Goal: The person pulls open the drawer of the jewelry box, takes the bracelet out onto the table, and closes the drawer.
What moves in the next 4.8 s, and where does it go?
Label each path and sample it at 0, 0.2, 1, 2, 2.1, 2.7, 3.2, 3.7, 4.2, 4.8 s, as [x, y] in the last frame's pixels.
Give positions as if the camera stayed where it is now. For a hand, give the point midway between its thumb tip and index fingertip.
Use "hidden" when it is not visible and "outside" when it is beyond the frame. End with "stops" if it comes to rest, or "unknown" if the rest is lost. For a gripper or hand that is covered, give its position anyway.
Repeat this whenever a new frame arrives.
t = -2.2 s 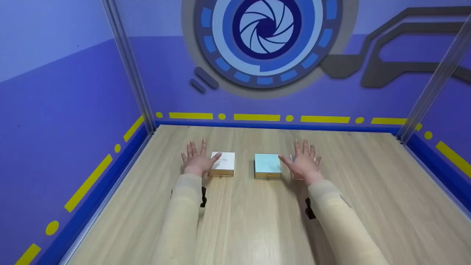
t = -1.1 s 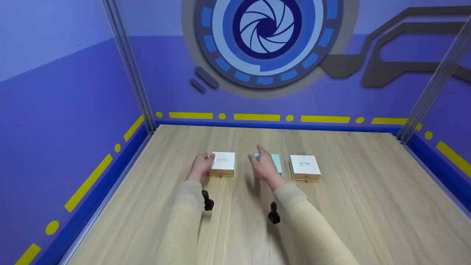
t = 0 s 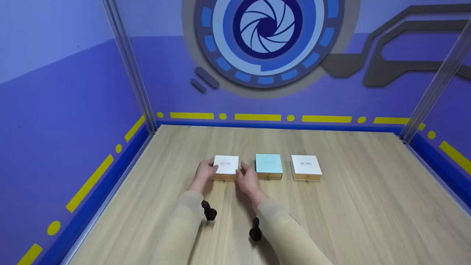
white jewelry box with drawer: [226, 167] [227, 169] [230, 176] [241, 188] [243, 189] [256, 194] [264, 196] [270, 198] stops
left hand: [219, 164] [220, 166] [223, 174] [232, 185] [235, 186] [247, 190] [255, 192] [260, 193] stops
right hand: [242, 168] [242, 169] [245, 175] [256, 187] [258, 188] [270, 192] [279, 195] stops

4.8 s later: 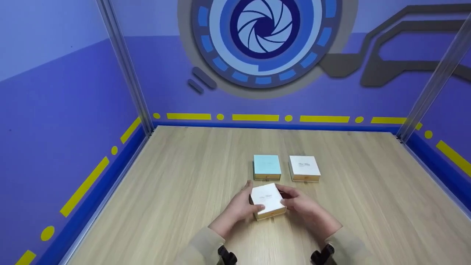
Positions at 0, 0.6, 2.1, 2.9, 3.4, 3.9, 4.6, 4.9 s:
right hand: [280, 195] [284, 199] [285, 203] [283, 202] [284, 202] [284, 202] [288, 201] [289, 202]

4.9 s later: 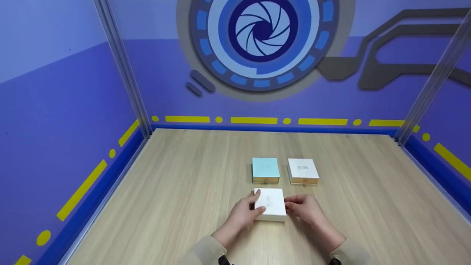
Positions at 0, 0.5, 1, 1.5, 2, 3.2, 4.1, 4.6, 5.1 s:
right hand: [287, 206] [288, 206] [288, 206] [290, 206] [291, 207] [298, 208] [305, 209] [308, 209] [310, 209]

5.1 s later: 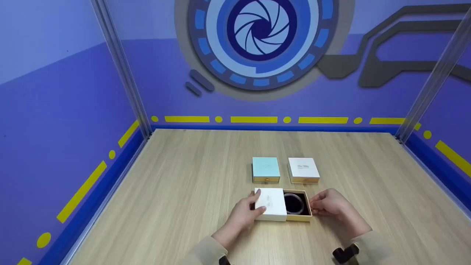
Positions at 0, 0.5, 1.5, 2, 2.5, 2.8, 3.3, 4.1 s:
right hand: [311, 209] [313, 209] [314, 209] [315, 206] [307, 191] [300, 195] stops

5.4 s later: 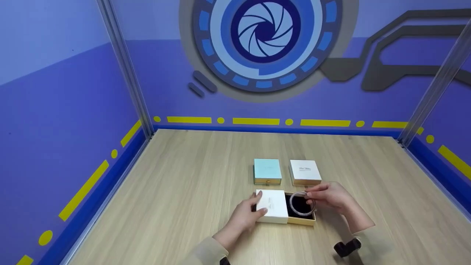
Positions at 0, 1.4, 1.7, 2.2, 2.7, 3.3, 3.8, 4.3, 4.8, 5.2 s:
translucent bangle bracelet: [302, 204] [340, 200] [346, 201] [349, 203] stops
right hand: [307, 195] [346, 195] [352, 196] [356, 198] [355, 199] [359, 200] stops

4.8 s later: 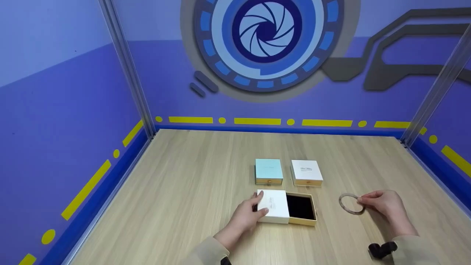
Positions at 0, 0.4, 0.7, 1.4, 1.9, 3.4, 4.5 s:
right hand: [362, 202] [362, 200] [363, 199] [354, 195] [345, 195] [324, 203] [315, 206]

